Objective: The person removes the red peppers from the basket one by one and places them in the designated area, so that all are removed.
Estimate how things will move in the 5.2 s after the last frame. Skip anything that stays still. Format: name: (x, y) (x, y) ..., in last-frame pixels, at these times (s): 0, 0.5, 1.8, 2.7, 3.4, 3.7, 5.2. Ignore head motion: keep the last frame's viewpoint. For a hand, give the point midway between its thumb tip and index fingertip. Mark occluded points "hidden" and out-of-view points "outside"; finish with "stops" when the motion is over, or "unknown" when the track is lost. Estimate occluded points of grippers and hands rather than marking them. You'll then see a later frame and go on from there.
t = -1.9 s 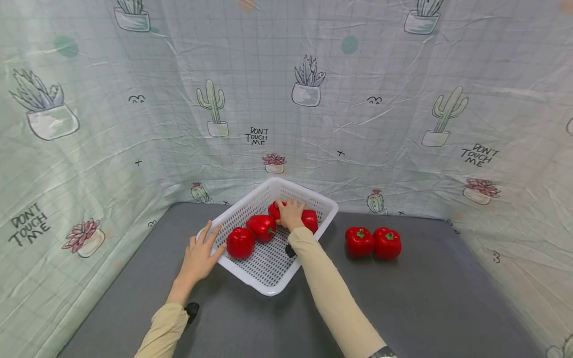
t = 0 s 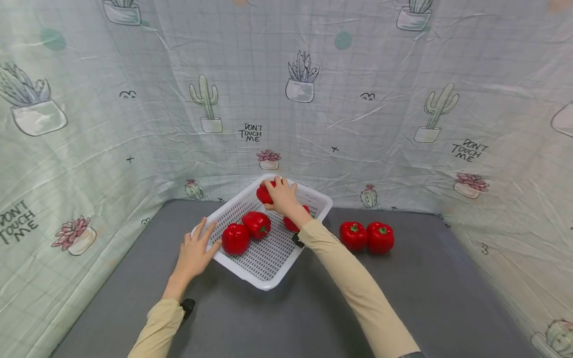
red bell pepper: (267, 193) (272, 195) (292, 212) (313, 239) (339, 259) (348, 262) (355, 259)
right hand: (261, 195) (266, 197) (284, 218) (307, 241) (329, 260) (337, 262) (346, 261)

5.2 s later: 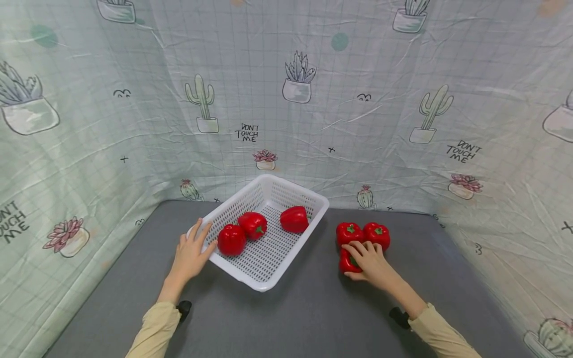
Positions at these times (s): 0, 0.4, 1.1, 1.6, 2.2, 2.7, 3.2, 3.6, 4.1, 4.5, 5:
right hand: (343, 262) (343, 263) (344, 265) (344, 265) (343, 263) (335, 259) (316, 248) (292, 243) (255, 227) (232, 209) (225, 199)

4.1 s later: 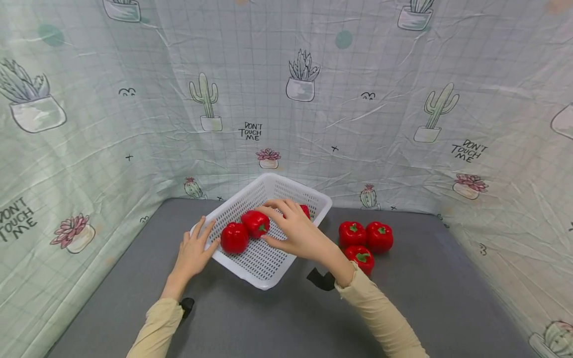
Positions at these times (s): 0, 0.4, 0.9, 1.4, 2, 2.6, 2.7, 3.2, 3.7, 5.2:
right hand: (257, 225) (234, 207) (228, 198) (226, 201) (227, 217) (226, 230) (226, 232) (231, 238) (232, 240) (233, 230)

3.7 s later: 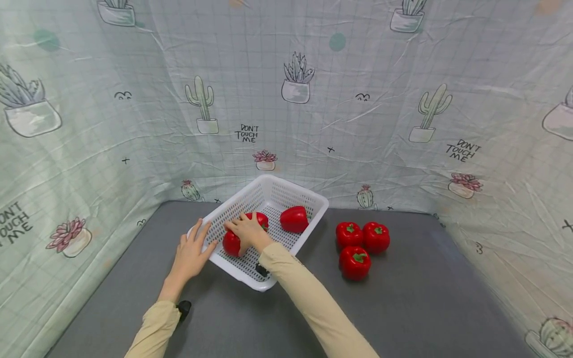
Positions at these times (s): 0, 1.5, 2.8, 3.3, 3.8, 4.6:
red bell pepper: (235, 242) (236, 232) (249, 226) (267, 231) (283, 243) (307, 262)
right hand: (229, 241) (230, 231) (239, 234) (259, 241) (276, 252) (301, 265)

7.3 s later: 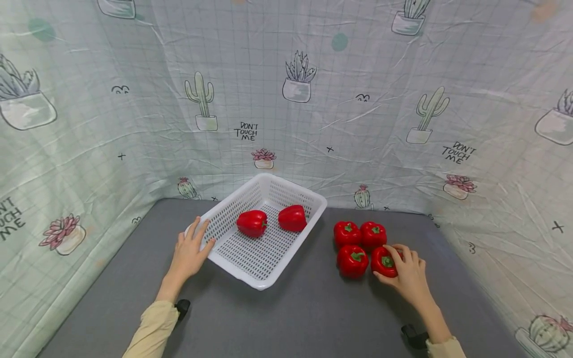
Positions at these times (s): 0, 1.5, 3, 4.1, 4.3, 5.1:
left hand: (208, 231) (207, 224) (211, 216) stops
right hand: (378, 261) (374, 260) (372, 250) (315, 221) (305, 212) (270, 186)

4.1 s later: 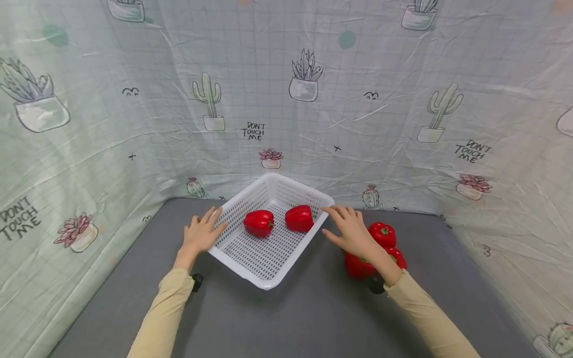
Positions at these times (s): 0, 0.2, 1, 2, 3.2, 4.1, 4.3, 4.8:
right hand: (321, 222) (311, 213) (276, 187) (254, 190) (252, 215) stops

